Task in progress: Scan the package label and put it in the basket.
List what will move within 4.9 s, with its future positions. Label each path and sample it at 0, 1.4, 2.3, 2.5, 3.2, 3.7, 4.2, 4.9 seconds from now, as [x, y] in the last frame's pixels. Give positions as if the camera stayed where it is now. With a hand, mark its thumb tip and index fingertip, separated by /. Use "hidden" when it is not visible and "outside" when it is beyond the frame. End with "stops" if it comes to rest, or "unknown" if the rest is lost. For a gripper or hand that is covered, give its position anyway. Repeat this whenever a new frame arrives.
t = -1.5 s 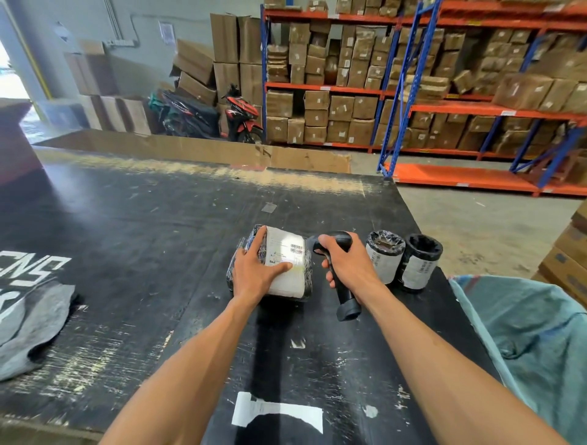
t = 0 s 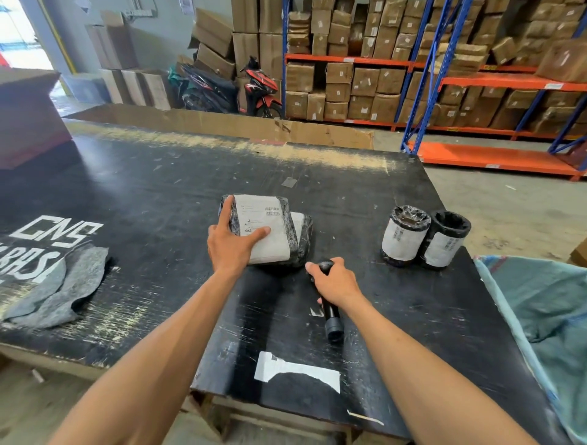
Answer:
flat black-wrapped package with white label: [260, 229] [580, 287] [492, 323] [486, 324] [492, 325] [496, 323] [515, 326] hidden
left hand: [268, 227]/[230, 196] [539, 255]/[517, 243] [504, 283]/[481, 262] [503, 283]/[480, 261] [503, 285]/[479, 263] [504, 284]/[481, 262] [511, 295]/[488, 281] [343, 214]/[330, 216]
right hand: [305, 260]/[326, 265] [568, 282]/[585, 260] [484, 312]/[491, 303] [482, 315]/[488, 305] [467, 323]/[466, 307] [479, 319]/[473, 313] [536, 308]/[545, 305] [394, 215]/[402, 202]

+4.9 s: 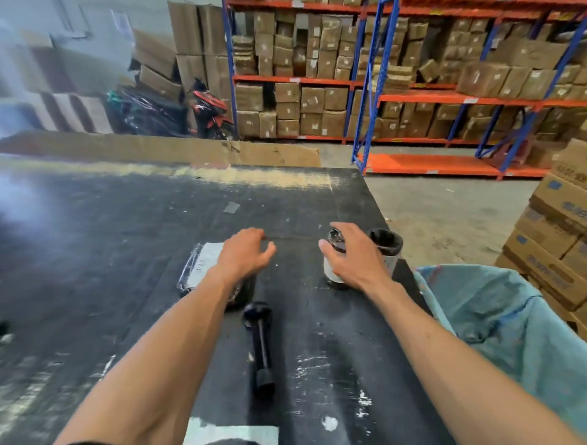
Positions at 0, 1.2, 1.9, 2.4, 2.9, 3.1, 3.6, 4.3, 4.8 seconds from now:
black handheld barcode scanner: [260, 344] [281, 299] [262, 286] [275, 281] [284, 292] [289, 326] [289, 358] [293, 346] [293, 346]
flat black-wrapped package with white label: [213, 272] [215, 281] [213, 285] [222, 278] [223, 276] [215, 273] [222, 266] [424, 248] [517, 342]
left hand: [273, 244]/[262, 246] [231, 280]/[193, 251] [229, 283]/[193, 251] [238, 276]/[201, 243] [240, 273]/[200, 244] [229, 267]/[187, 243] [235, 259]/[192, 236] [415, 242]/[382, 211] [461, 301]/[430, 281]
right hand: [321, 242]/[331, 226] [266, 283]/[272, 275] [240, 244]/[256, 243] [255, 238]/[270, 239] [261, 253]/[279, 250] [266, 286]/[287, 285] [268, 313]/[303, 302] [425, 236]/[440, 209] [512, 335]/[514, 312]

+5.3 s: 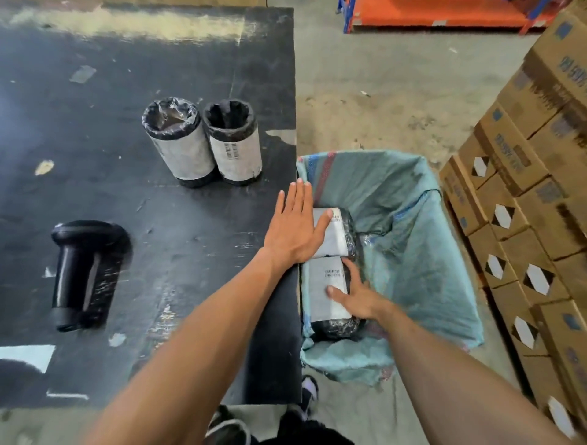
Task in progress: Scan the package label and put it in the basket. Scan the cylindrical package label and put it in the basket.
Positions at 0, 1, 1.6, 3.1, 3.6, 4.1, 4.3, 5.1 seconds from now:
black handheld barcode scanner: [77, 268] [77, 268] [77, 268] [123, 203] [72, 186] [70, 194] [66, 196] [145, 271]
black cylindrical package with white label: [180, 143] [180, 143] [180, 143] [122, 142] [100, 140] [99, 146] [96, 145] [77, 154]
left hand: [327, 211]/[304, 183] [326, 213]/[305, 184] [290, 208]/[289, 191] [108, 161]/[115, 115] [92, 159]/[85, 113] [89, 165]/[81, 117] [88, 165]/[80, 117] [69, 175]/[50, 129]
right hand: [324, 288]/[343, 259] [307, 302]/[312, 270] [316, 236]/[341, 206] [109, 183]/[120, 152] [27, 119]/[74, 114] [14, 124]/[72, 117] [11, 127]/[66, 119] [104, 221]/[150, 221]

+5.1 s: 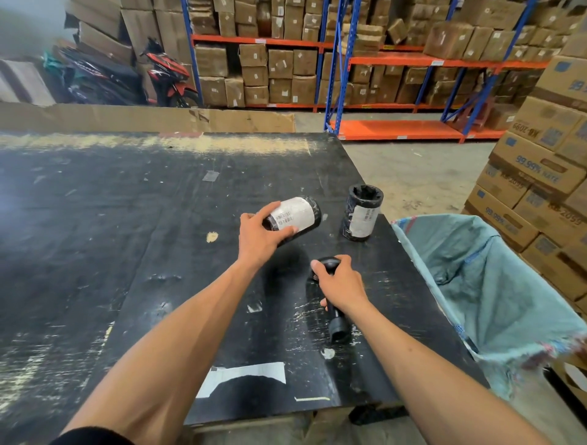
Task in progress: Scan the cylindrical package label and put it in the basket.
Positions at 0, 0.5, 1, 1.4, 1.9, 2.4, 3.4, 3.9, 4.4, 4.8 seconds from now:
black handheld barcode scanner: [334, 298] [326, 295] [326, 295] [326, 295] [326, 295] [326, 295] [326, 295] [326, 295] [334, 294] [333, 220]
black cylindrical package with white label: [293, 217] [326, 199] [444, 196] [471, 243] [443, 278] [433, 288] [439, 287] stops
black cylindrical package with white label: [361, 213] [361, 213] [361, 213] [361, 213] [361, 213] [361, 213] [361, 213] [363, 216] [329, 207] [294, 199]
left hand: [296, 229]/[279, 203] [331, 215]/[309, 187] [432, 248]/[422, 198] [437, 240]/[410, 218] [415, 234]/[393, 220] [411, 236]/[393, 222] [416, 237]/[411, 226] [360, 222]/[389, 207] [321, 221]/[331, 195] [297, 219]/[294, 189]
right hand: [314, 259]/[332, 261] [344, 221]/[356, 215] [432, 202]/[462, 183] [461, 249]/[479, 230] [436, 286]/[447, 274] [427, 299]/[437, 281] [440, 254]/[445, 247] [343, 246]/[354, 236] [318, 275]/[323, 257] [322, 205]/[326, 187]

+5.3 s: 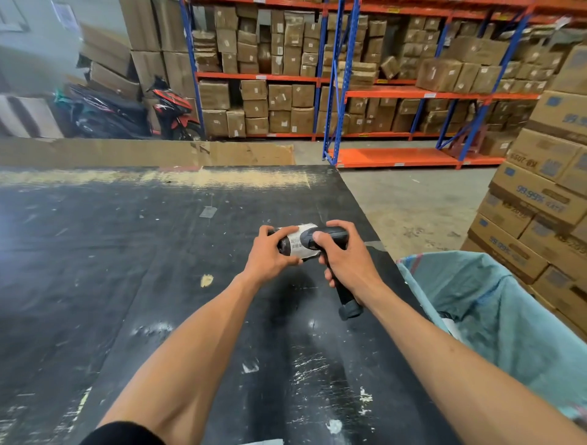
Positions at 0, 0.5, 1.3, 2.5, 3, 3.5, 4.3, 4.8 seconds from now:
black handheld barcode scanner: [338, 266] [361, 269] [403, 326] [412, 327] stops
black cylindrical package with white label: [297, 241] [315, 242] [343, 255] [485, 317] [477, 376] [464, 381] [482, 374] [516, 381]
left hand: [301, 261]/[297, 229] [318, 262]/[314, 228] [345, 275]/[335, 244] [460, 310]/[431, 282] [443, 301]/[418, 278] [444, 304]/[417, 279] [450, 304]/[417, 281] [413, 276]/[398, 263]
right hand: [316, 234]/[325, 225] [338, 235]/[347, 225] [384, 291]/[399, 290] [480, 300]/[491, 296] [468, 365]/[486, 349] [462, 377]/[473, 360] [471, 333]/[478, 325] [467, 287]/[467, 276]

